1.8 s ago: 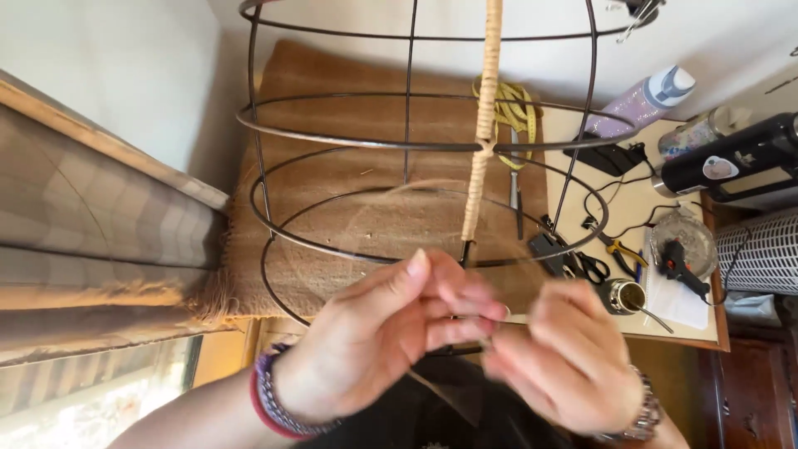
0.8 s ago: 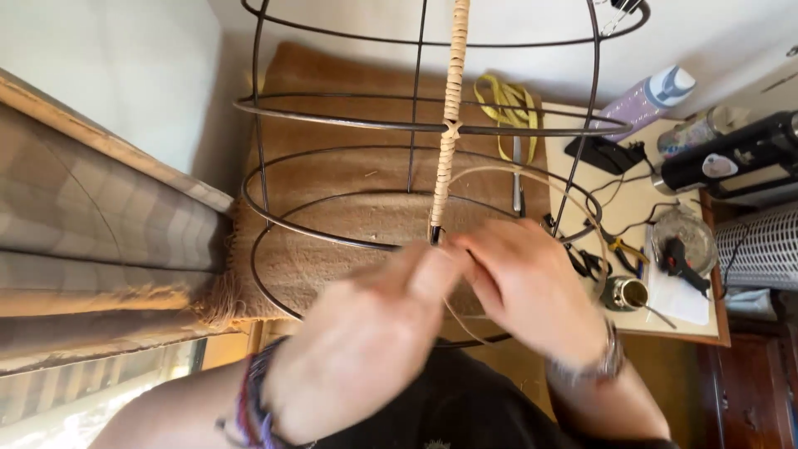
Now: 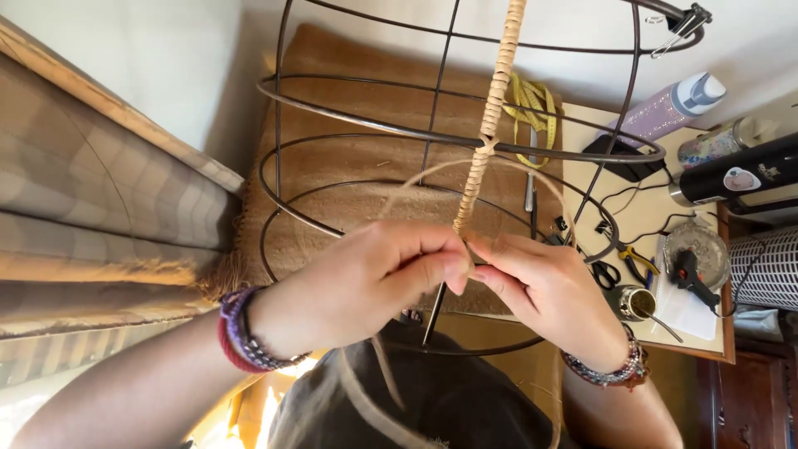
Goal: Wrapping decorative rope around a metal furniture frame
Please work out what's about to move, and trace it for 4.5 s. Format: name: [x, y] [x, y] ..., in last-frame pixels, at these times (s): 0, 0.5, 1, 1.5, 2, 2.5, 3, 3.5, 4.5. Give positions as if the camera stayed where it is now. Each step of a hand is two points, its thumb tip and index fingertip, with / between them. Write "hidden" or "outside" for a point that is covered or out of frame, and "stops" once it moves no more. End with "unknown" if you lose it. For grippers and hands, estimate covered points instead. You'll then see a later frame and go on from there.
black metal wire frame: [449, 150] [463, 153] [486, 137] [461, 139] [467, 158] [470, 156] [477, 156] [496, 170] [491, 172]
tan decorative rope: [461, 243] [459, 242] [497, 255] [451, 243] [459, 255] [440, 248] [489, 253] [512, 287] [473, 283]
left hand: [460, 258]/[459, 292] [470, 227]/[444, 245] [485, 310]/[467, 304] [456, 264]/[460, 307] [429, 297]/[463, 272] [427, 229]/[395, 249] [503, 232]/[486, 233] [507, 325]/[515, 346] [489, 352]/[488, 344]
right hand: [477, 273]/[468, 242] [480, 277]/[450, 240] [512, 269]/[519, 275] [661, 316]/[698, 375] [473, 282]/[471, 275] [483, 282]/[488, 280] [504, 272]/[498, 266] [521, 301]/[531, 303] [482, 290]/[488, 313]

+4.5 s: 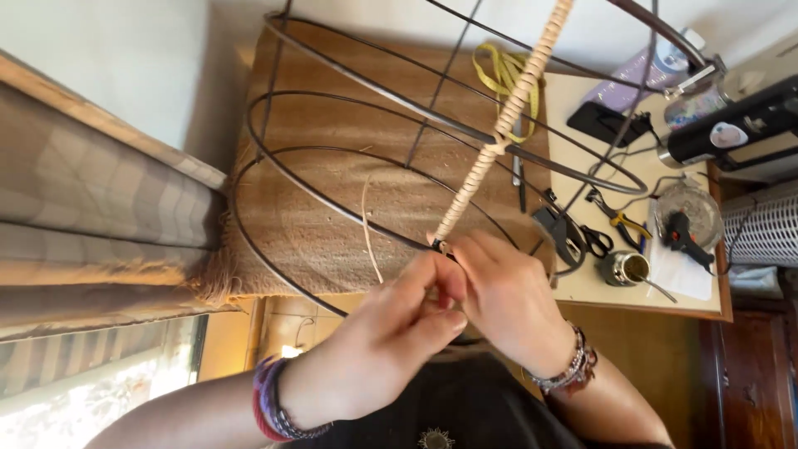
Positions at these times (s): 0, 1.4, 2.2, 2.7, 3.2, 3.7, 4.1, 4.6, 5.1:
black metal wire frame: [455, 137] [458, 134] [446, 118] [465, 138] [478, 135] [423, 103] [410, 59] [385, 12] [392, 12]
tan decorative rope: [443, 249] [452, 242] [468, 238] [450, 286] [411, 280] [439, 275] [454, 233] [433, 175] [462, 158]
left hand: [459, 315]/[459, 306] [452, 248]/[432, 237] [446, 277]/[478, 273] [430, 266]/[476, 279] [417, 287]/[445, 287] [446, 299]/[469, 273] [468, 259]/[482, 232] [444, 207]/[458, 173] [473, 182]/[488, 152]
right hand: [455, 258]/[462, 279] [465, 263]/[433, 247] [469, 255]/[491, 243] [458, 368]/[470, 340] [523, 222]/[548, 185] [491, 149]/[506, 143] [491, 97]/[508, 89] [474, 30]/[491, 31] [513, 17]/[500, 11]

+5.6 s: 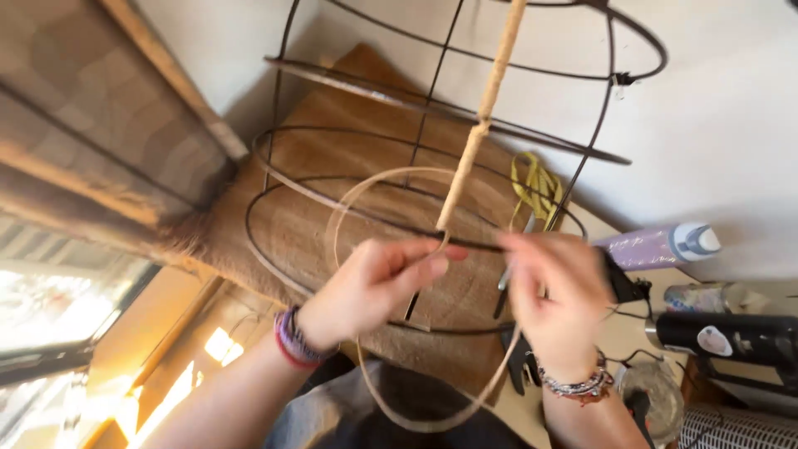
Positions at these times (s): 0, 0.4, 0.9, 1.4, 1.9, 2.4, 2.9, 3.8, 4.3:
black metal wire frame: [436, 143] [417, 130] [417, 127] [415, 136] [408, 159] [394, 145] [400, 148] [435, 158] [428, 162]
tan decorative rope: [439, 247] [411, 231] [396, 226] [395, 244] [402, 237] [395, 229] [369, 227] [340, 235] [343, 226]
left hand: [444, 267]/[466, 258] [403, 236]/[433, 246] [389, 244]/[386, 231] [374, 263]/[363, 272] [403, 226]/[399, 227] [390, 227]/[393, 207] [320, 210]/[329, 211] [212, 280]/[248, 377] [221, 261]/[258, 251]
right hand: [520, 249]/[504, 239] [566, 308]/[606, 280] [438, 214]/[442, 208] [438, 233]/[427, 219] [421, 270]/[430, 251] [378, 235]/[400, 222] [396, 256]/[388, 263] [429, 248]/[414, 242] [416, 255]/[403, 249]

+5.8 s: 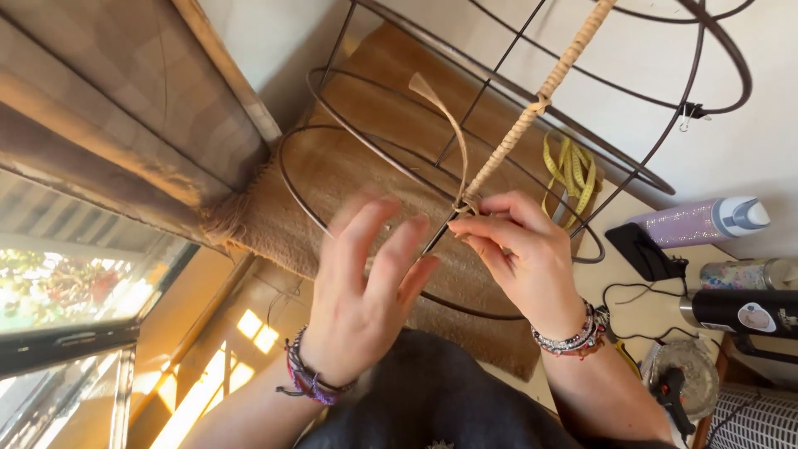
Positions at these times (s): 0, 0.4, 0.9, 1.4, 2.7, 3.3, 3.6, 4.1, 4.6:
black metal wire frame: [493, 131] [484, 132] [479, 135] [486, 127] [459, 100] [462, 89] [465, 111] [470, 118] [470, 116]
tan decorative rope: [464, 200] [416, 213] [462, 228] [490, 219] [459, 215] [472, 210] [470, 208] [488, 223] [471, 206]
left hand: [433, 254]/[418, 218] [428, 256]/[414, 262] [459, 313]/[464, 301] [470, 243]/[479, 212] [429, 185]/[443, 191] [424, 292]/[443, 282] [286, 195]/[265, 219] [459, 235]/[497, 198] [457, 193]/[468, 194]
right hand: [468, 228]/[454, 223] [465, 236]/[453, 224] [451, 242]/[470, 246] [488, 235]/[496, 240] [407, 255]/[422, 249] [475, 231]/[455, 184] [478, 221]/[443, 212] [490, 237]/[463, 246] [453, 193]/[457, 221]

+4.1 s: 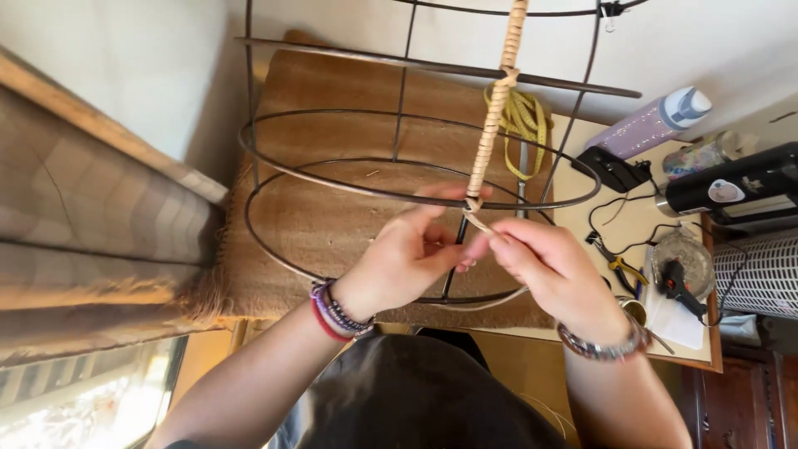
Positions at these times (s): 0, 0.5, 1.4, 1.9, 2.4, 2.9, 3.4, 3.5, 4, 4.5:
black metal wire frame: [426, 131] [425, 128] [434, 118] [433, 144] [424, 140] [418, 137] [414, 135] [417, 138] [417, 145] [411, 142]
tan decorative rope: [484, 228] [455, 210] [495, 210] [478, 248] [510, 226] [481, 225] [471, 233] [469, 224] [441, 233] [431, 230]
left hand: [460, 249]/[484, 201] [443, 209]/[451, 204] [277, 265]/[234, 326] [463, 259]/[484, 239] [462, 244]/[462, 233] [442, 235]/[444, 211] [429, 245]/[431, 228] [431, 248]/[435, 219] [423, 245]/[443, 234] [439, 254]/[429, 254]
right hand: [492, 242]/[468, 258] [430, 199]/[444, 225] [503, 219]/[467, 220] [490, 258]/[450, 254] [556, 226]/[559, 222] [520, 214]/[505, 229] [499, 243]/[507, 241] [497, 222]/[515, 221] [410, 212]/[411, 209] [462, 294]/[450, 311]

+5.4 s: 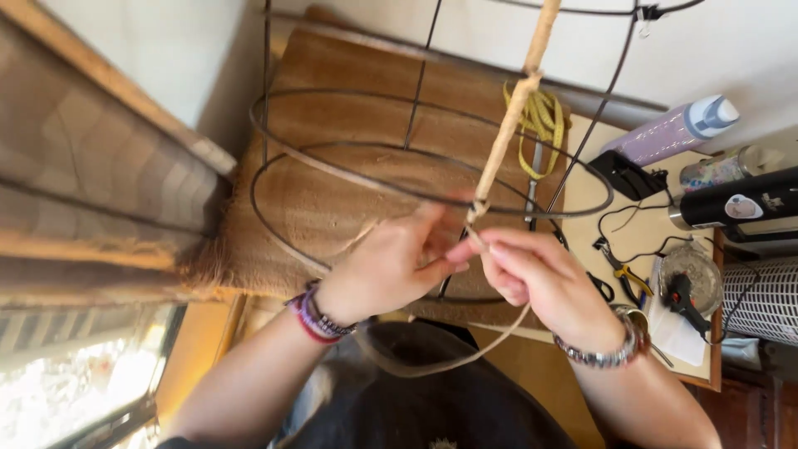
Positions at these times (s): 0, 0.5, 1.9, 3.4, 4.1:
black metal wire frame: [439, 131] [448, 128] [440, 118] [442, 130] [431, 152]
tan decorative rope: [480, 246] [491, 246] [480, 238] [459, 248] [421, 263]
left hand: [473, 267]/[469, 223] [464, 261]/[476, 221] [381, 358]/[361, 349] [435, 276]/[437, 262] [405, 288]/[410, 281]
right hand: [492, 245]/[452, 242] [515, 261]/[505, 264] [483, 244]/[447, 242] [460, 291]/[462, 319] [441, 272]/[420, 254]

